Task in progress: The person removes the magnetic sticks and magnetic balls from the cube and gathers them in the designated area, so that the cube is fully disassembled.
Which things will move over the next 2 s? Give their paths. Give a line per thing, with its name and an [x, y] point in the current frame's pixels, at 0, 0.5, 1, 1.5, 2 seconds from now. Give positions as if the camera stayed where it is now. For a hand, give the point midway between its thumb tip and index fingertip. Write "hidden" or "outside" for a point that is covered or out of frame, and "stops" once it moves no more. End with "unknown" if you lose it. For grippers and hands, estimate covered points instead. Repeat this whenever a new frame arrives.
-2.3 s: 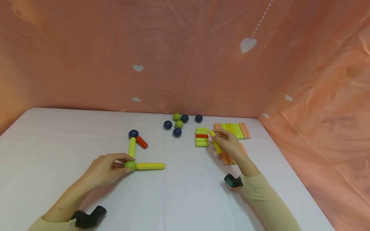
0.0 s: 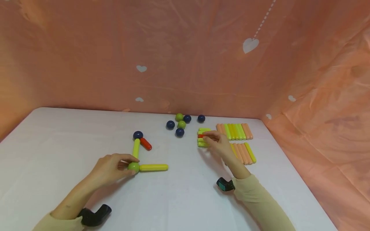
short red magnetic stick: [146, 144] [150, 143] [155, 141] [155, 140] [163, 141]
long yellow magnetic stick: [154, 167] [158, 167] [162, 165] stops
green magnetic ball: [134, 167] [138, 166] [143, 164] stops
long lime green magnetic stick: [136, 150] [141, 149] [145, 147] stops
dark blue magnetic ball: [138, 135] [144, 134] [147, 133] stops
left hand: [135, 169] [140, 166] [144, 164] stops
right hand: [202, 136] [171, 137] [152, 137] [150, 137] [156, 137]

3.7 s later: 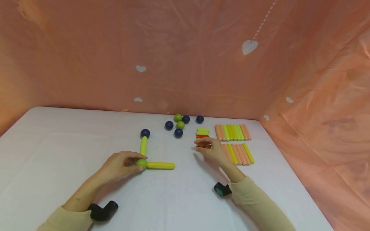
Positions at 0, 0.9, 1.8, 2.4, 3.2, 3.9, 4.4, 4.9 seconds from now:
long yellow magnetic stick: [161, 166] [159, 165] [175, 162] [207, 152] [236, 147] [251, 148] [252, 152] [253, 152]
green magnetic ball: [142, 164] [142, 163] [143, 163] [144, 164] [144, 164] [144, 163] [144, 164] [149, 166]
right hand: [193, 146] [151, 166] [167, 159] [201, 147] [233, 140] [247, 142] [249, 147] [227, 139]

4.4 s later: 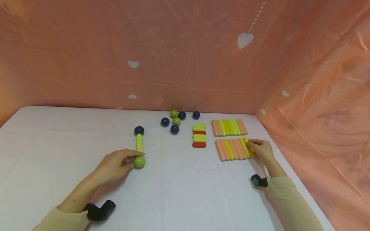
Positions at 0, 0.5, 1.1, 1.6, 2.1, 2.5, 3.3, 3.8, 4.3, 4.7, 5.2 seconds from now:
green magnetic ball: [139, 162] [145, 164] [152, 164] [161, 163] [170, 158] [170, 157] [177, 152] [186, 134] [185, 129] stops
long lime green magnetic stick: [139, 144] [141, 147] [144, 150] [146, 154] [152, 160] stops
dark blue magnetic ball: [139, 131] [136, 134] [135, 136] [131, 145] [131, 160] stops
left hand: [136, 161] [142, 164] [142, 151] [139, 152] [142, 162] stops
right hand: [246, 142] [223, 135] [179, 149] [167, 154] [161, 159] [162, 156] [171, 149] [182, 134] [182, 129] [182, 127] [159, 153]

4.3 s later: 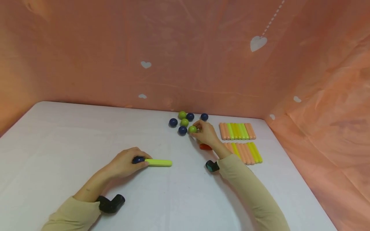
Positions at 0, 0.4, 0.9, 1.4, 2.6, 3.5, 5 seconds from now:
long lime green magnetic stick: [158, 163] [158, 163] [158, 161] [158, 164] [208, 152] [242, 145] [261, 152]
right hand: [190, 130] [189, 128] [166, 154] [158, 164] [207, 154] [240, 145] [256, 144]

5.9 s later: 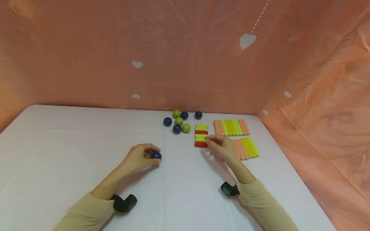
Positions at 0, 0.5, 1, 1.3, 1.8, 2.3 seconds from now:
dark blue magnetic ball: [156, 157] [165, 156] [165, 157] [165, 157] [165, 157] [165, 147]
left hand: [158, 156] [166, 156] [152, 151] [144, 151] [143, 152] [140, 151]
right hand: [204, 140] [196, 146] [178, 149] [169, 151] [163, 156] [164, 148]

